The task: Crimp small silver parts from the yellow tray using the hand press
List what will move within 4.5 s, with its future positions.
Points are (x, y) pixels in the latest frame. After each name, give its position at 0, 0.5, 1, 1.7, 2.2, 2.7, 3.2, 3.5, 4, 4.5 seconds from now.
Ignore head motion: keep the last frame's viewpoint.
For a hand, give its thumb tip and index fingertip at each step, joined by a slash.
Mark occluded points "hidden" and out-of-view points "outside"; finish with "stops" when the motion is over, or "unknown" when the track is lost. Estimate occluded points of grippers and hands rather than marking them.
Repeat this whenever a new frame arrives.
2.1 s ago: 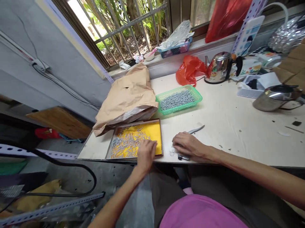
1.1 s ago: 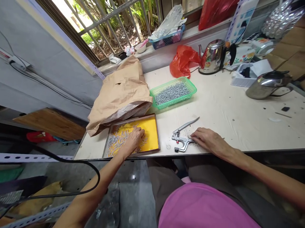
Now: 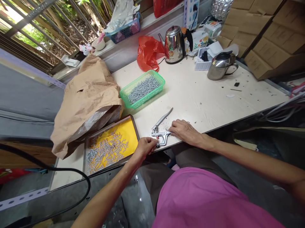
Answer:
silver hand press pliers: (162, 132) (162, 132) (162, 133) (163, 133) (170, 130) (171, 128) (162, 129) (158, 135) (155, 138) (155, 138)
left hand: (160, 140)/(156, 146) (160, 141)/(157, 147) (160, 143)/(158, 147) (160, 142)/(157, 148) (171, 135)/(169, 121) (171, 128)/(169, 126) (175, 137)/(175, 127) (186, 143)/(181, 131) (137, 150)/(139, 147) (124, 147)/(127, 147)
right hand: (172, 133)/(172, 134) (173, 135)/(164, 119) (173, 135)/(165, 121) (173, 135)/(170, 124) (173, 135)/(169, 122) (173, 126)/(173, 123) (172, 124)/(172, 119) (165, 115)/(164, 114) (150, 145)/(151, 145) (144, 105)/(140, 101)

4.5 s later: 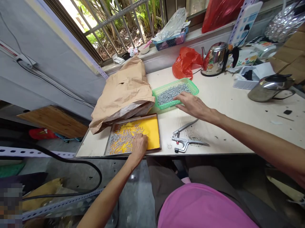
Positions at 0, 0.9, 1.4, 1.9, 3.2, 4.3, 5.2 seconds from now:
silver hand press pliers: (184, 139) (188, 136) (188, 136) (187, 136) (194, 132) (184, 137) (184, 137)
left hand: (146, 138)/(147, 140) (183, 143)/(179, 146) (184, 145)/(178, 150) (184, 145)/(178, 149) (194, 133)/(194, 131) (211, 170)/(213, 159) (164, 141)/(163, 143)
right hand: (177, 105)/(174, 101) (198, 138)/(199, 141) (198, 138)/(198, 141) (197, 141)/(190, 124) (196, 133)/(197, 130) (180, 145)/(181, 145) (176, 112)/(174, 111)

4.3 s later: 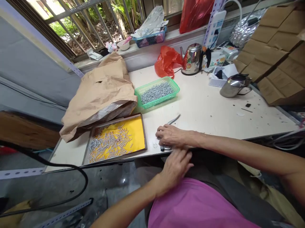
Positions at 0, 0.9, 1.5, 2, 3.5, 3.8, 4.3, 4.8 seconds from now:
silver hand press pliers: (168, 136) (168, 136) (167, 136) (167, 135) (168, 136) (168, 136) (169, 136) (176, 133)
small silver part: hidden (147, 143) (163, 144) (163, 144) (163, 145) (163, 145) hidden hidden
left hand: (193, 165)/(194, 155) (149, 143)/(148, 145) (165, 142)/(161, 148) (167, 143)/(161, 147) (165, 145)/(161, 150) (166, 144)/(161, 150) (167, 144)/(165, 139) (177, 139)/(176, 129)
right hand: (164, 144)/(166, 145) (159, 113)/(157, 112) (179, 137)/(178, 139) (178, 136)/(178, 139) (179, 140)/(175, 126) (180, 140)/(175, 126) (180, 138)/(174, 128) (181, 138)/(180, 129)

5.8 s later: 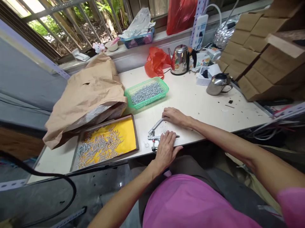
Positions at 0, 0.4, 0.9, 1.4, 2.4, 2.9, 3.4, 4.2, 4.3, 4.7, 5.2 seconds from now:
silver hand press pliers: (157, 135) (157, 136) (157, 139) (155, 138) (158, 136) (158, 136) (161, 134) (166, 133) (166, 133) (156, 131) (158, 133)
left hand: (182, 147)/(178, 134) (184, 157)/(180, 142) (131, 139)/(135, 135) (125, 137)/(127, 139) (157, 143)/(151, 150) (157, 143)/(152, 149) (160, 141)/(159, 136) (166, 135)/(167, 133) (166, 135)/(167, 133) (164, 137)/(168, 132) (171, 140)/(174, 139)
right hand: (164, 119)/(165, 119) (154, 148)/(155, 149) (139, 90)/(136, 88) (162, 138)/(159, 137) (166, 137)/(165, 137) (168, 139)/(163, 122) (169, 138)/(169, 130) (170, 134)/(171, 133) (170, 134)/(170, 133) (167, 137)/(167, 126) (172, 123)/(170, 123)

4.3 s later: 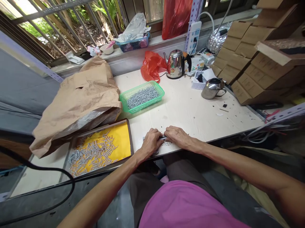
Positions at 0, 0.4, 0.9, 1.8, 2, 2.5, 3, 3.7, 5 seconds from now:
silver hand press pliers: (163, 138) (153, 136) (154, 138) (154, 144) (154, 144) (154, 144) (156, 139) (163, 137) (160, 139)
small silver part: hidden hidden hidden hidden hidden hidden (144, 141) hidden (159, 147)
left hand: (162, 140)/(163, 138) (160, 142)/(164, 137) (167, 145)/(170, 144) (131, 156)/(135, 150) (108, 145)/(111, 146) (110, 142)/(112, 144) (146, 143)/(142, 142) (150, 148)/(150, 150) (161, 147)/(159, 153)
right hand: (166, 139)/(166, 138) (163, 142)/(163, 130) (169, 128)/(166, 127) (146, 149)/(148, 151) (143, 144)/(141, 147) (138, 96)/(134, 95) (167, 141)/(167, 142) (175, 133)/(173, 135) (175, 136)/(172, 138)

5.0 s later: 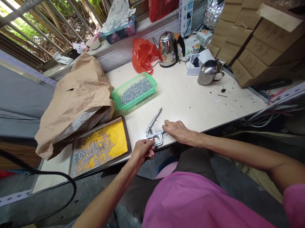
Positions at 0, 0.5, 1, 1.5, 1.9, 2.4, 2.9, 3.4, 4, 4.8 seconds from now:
silver hand press pliers: (155, 133) (157, 132) (156, 132) (156, 132) (161, 127) (164, 129) (154, 133) (153, 134) (152, 134) (154, 131)
small silver part: (154, 142) (154, 142) (154, 143) (153, 142) hidden hidden hidden hidden (120, 86) hidden
left hand: (156, 141)/(154, 147) (157, 142)/(153, 146) (157, 142)/(154, 146) (153, 141)/(152, 146) (165, 133)/(161, 121) (164, 131)/(164, 131) (173, 143)/(172, 135) (180, 154)/(176, 139) (123, 145)/(125, 143) (147, 137)/(146, 141)
right hand: (170, 129)/(167, 131) (171, 130)/(167, 132) (169, 132)/(155, 117) (167, 131)/(163, 124) (168, 133)/(162, 122) (166, 130)/(167, 128) (163, 119)/(164, 118) (149, 146)/(150, 147) (123, 89)/(122, 88) (163, 132)/(164, 133)

